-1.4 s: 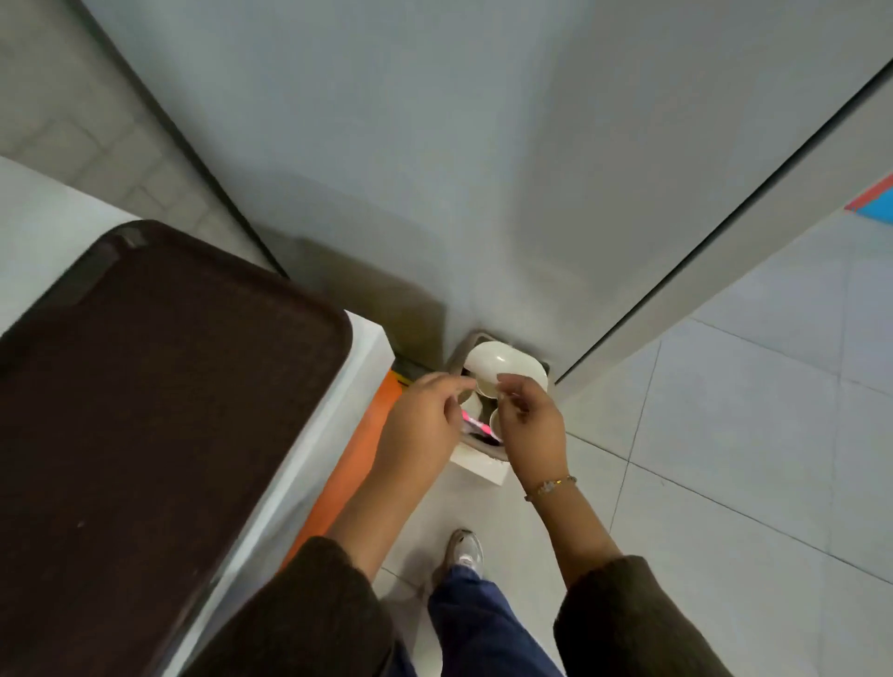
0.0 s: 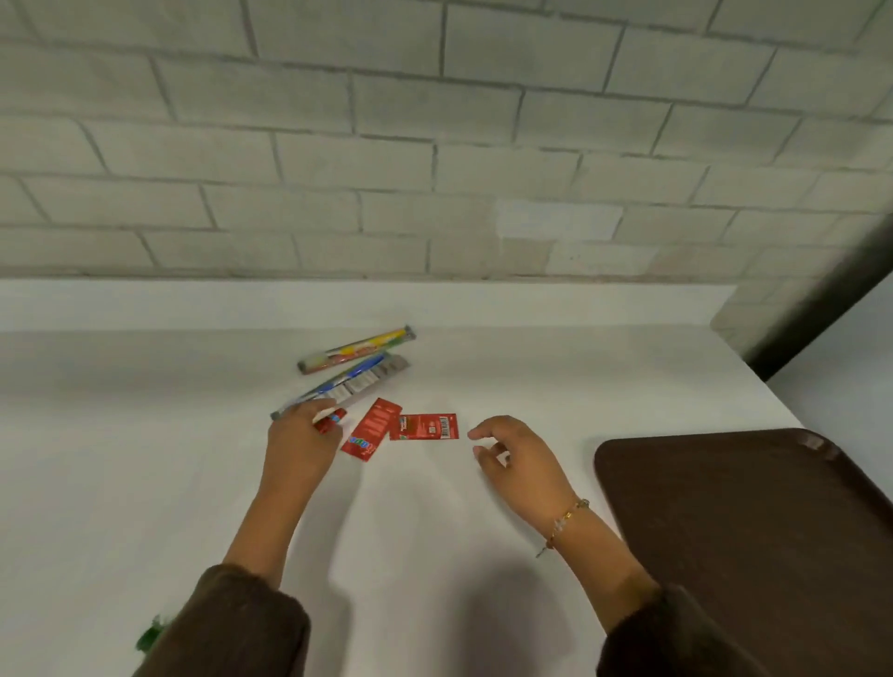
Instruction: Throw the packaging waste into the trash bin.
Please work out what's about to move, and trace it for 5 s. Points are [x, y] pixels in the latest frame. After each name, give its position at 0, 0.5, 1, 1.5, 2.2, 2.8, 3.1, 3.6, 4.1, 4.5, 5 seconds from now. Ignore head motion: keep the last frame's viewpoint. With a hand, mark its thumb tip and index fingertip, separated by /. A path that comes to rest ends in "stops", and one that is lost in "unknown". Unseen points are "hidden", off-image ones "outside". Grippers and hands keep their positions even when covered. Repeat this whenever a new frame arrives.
bunch of packaged toothbrushes: [354, 370] [356, 370] [358, 377] [369, 348] [422, 356] [741, 429] outside outside outside outside outside
bunch of red sachets: [402, 427] [395, 424] [385, 418] [377, 430] [506, 435] [805, 545] outside outside outside outside outside
left hand: [337, 422]/[336, 403] [331, 416]/[316, 384] [339, 412]/[321, 400] [341, 370]/[323, 352] [408, 394]/[396, 387] [750, 468]/[730, 457] outside outside outside outside outside
right hand: [475, 444]/[466, 433] [428, 440]/[416, 409] [418, 422]/[406, 407] [397, 431]/[394, 417] [496, 439]/[486, 428] [721, 517]/[729, 500] outside outside outside outside outside

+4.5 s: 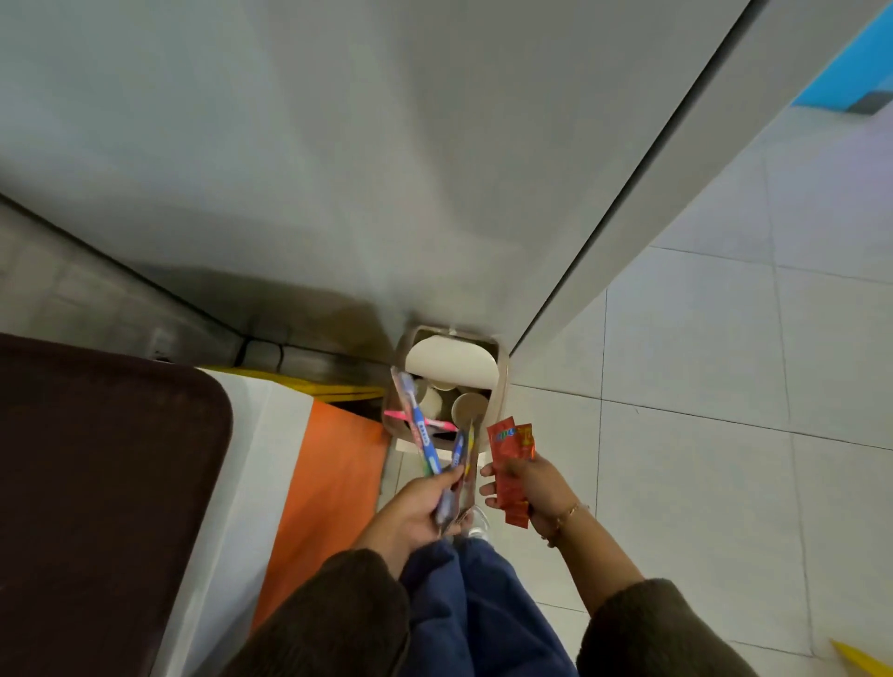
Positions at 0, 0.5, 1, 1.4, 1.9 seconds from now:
bunch of packaged toothbrushes: [442, 449] [441, 437] [425, 414] stops
bunch of red sachets: [511, 468] [502, 466] [489, 443] [471, 419] hidden
left hand: [464, 472]/[472, 484] [460, 445]/[466, 452] [429, 407]/[434, 417] [418, 402]/[431, 416] [426, 439]/[418, 421]
right hand: [498, 454]/[489, 451] [490, 458]/[481, 449] [473, 443]/[473, 435] [453, 414]/[450, 418] [432, 414]/[459, 394]

